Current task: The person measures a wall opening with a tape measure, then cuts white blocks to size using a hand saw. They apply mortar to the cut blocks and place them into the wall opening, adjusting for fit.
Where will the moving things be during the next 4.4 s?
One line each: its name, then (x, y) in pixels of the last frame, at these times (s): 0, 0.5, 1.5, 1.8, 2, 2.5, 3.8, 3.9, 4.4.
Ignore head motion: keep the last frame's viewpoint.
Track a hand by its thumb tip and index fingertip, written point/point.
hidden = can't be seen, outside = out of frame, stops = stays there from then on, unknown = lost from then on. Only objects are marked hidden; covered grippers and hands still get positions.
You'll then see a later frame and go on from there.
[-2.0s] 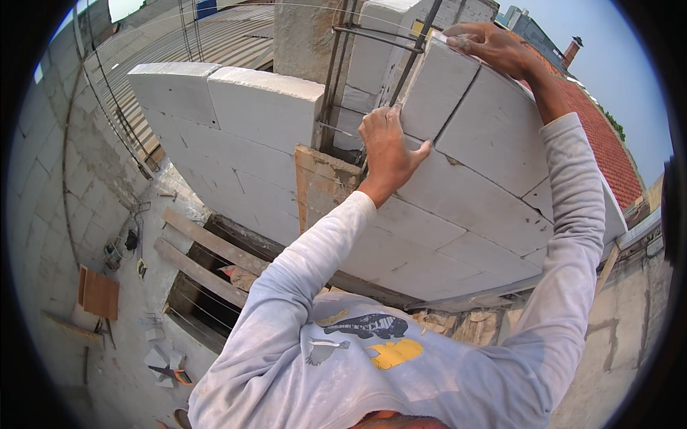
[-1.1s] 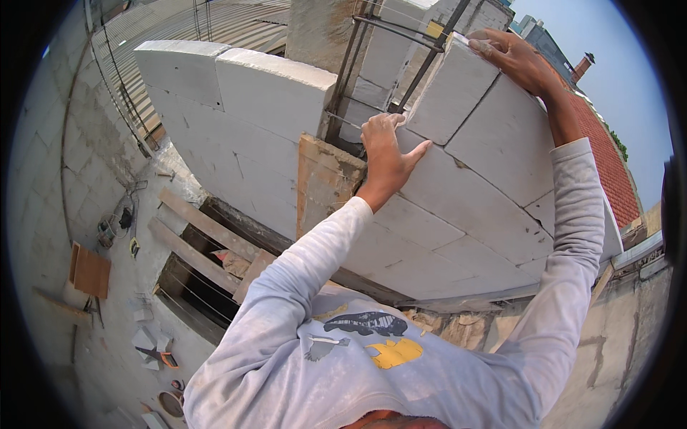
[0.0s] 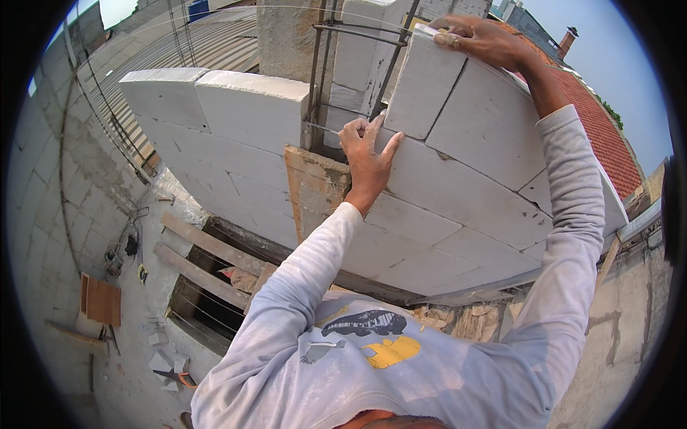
small white block: (425, 84) (425, 81) (460, 272) (459, 319) (457, 344) (378, 307) (378, 329) (376, 328) (398, 308)
mortar trowel: hidden hidden hidden (428, 316) (399, 326) (371, 335) (364, 341) (361, 339) (380, 343)
left hand: (401, 139)/(382, 117) (405, 135)/(385, 115) (383, 177)/(375, 156) (429, 266)/(437, 258) (433, 326)/(448, 308) (383, 307)/(378, 309) (376, 329)/(381, 327) (376, 328)/(380, 327) (404, 303)/(405, 307)

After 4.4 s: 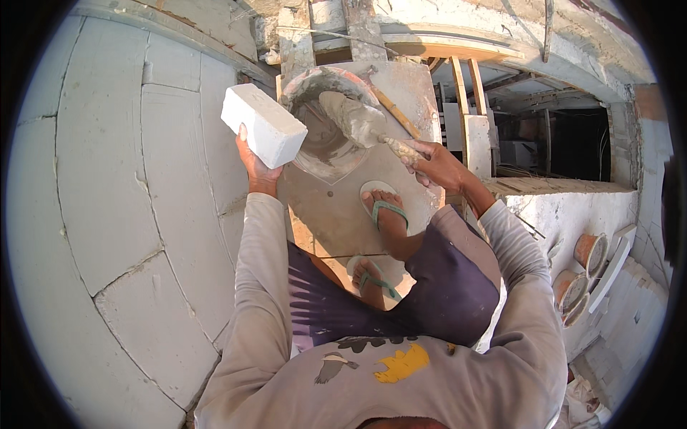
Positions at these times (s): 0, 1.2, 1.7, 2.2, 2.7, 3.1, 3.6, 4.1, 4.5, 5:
small white block: (264, 124) (277, 118) (282, 154) (278, 136) (271, 116) (265, 144) (270, 135) (298, 120) (290, 121) (272, 126)
mortar trowel: (367, 127) (329, 167) (321, 103) (442, 87) (405, 136) (348, 99) (338, 99) (373, 111) (366, 141) (340, 121)
left hand: (241, 125)/(257, 109) (254, 149)/(274, 104) (242, 170)/(291, 104) (245, 150)/(294, 100) (240, 131)/(262, 102) (245, 156)/(257, 131) (249, 145)/(263, 123) (270, 131)/(289, 109) (263, 132)/(282, 112) (243, 136)/(262, 112)
right hand: (405, 163)/(396, 148) (396, 252)/(372, 183) (424, 201)/(399, 124) (494, 171)/(481, 117) (462, 173)/(441, 142) (377, 116)/(368, 105) (376, 109)/(367, 102) (392, 134)/(398, 135) (400, 141)/(395, 142) (391, 164)/(383, 139)

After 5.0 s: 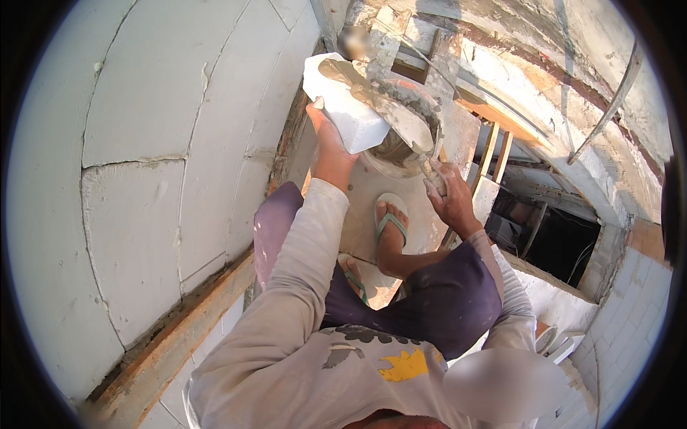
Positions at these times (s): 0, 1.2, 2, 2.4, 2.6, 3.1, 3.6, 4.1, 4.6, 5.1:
small white block: (345, 102) (344, 108) (367, 109) (372, 110) (363, 106) (344, 94) (389, 74) (371, 86) (341, 113) hidden
mortar trowel: (411, 131) (409, 140) (421, 154) (417, 158) (408, 161) (441, 131) (439, 124) (446, 143) (405, 140) hidden
left hand: (317, 96)/(339, 85) (321, 103)/(342, 94) (342, 102)/(366, 96) (348, 106)/(370, 102) (337, 103)/(360, 96) (316, 94)/(336, 79) (357, 77)/(398, 70) (345, 93)/(377, 81) (288, 102)/(347, 87) unknown
right hand: (430, 187)/(436, 164) (437, 149)/(432, 142) (442, 164)/(442, 162) (429, 176)/(424, 174) (435, 173)/(421, 168) (452, 193)/(446, 176) (440, 168)/(460, 153) (457, 190)/(470, 169) (411, 154)/(415, 146) unknown

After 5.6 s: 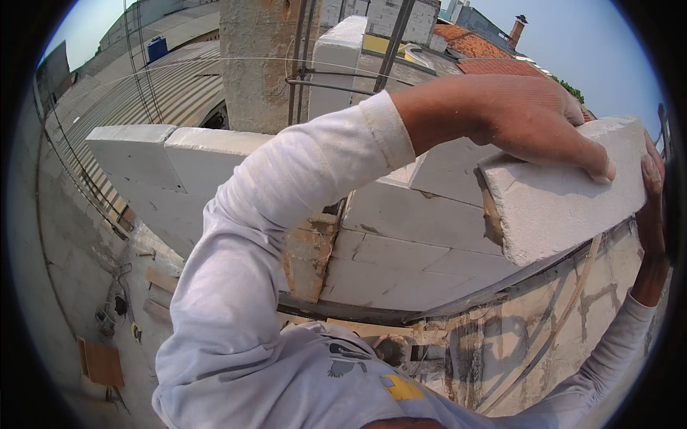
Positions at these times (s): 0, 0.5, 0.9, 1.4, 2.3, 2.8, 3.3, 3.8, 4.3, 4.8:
small white block: (566, 193) (470, 11) (423, 32) (405, 62) (391, 100) (391, 118) stops
left hand: (592, 178)/(564, 149) outside outside outside outside outside outside outside (384, 62)/(349, 19) (362, 177)/(353, 161)
right hand: (640, 150)/(626, 126) outside (451, 0)/outside (419, 29)/(409, 9) (407, 70)/(391, 41) (409, 87)/(393, 54) (411, 88)/(395, 56) (412, 91)/(399, 58) (418, 85)/(401, 64) (420, 81)/(409, 61)

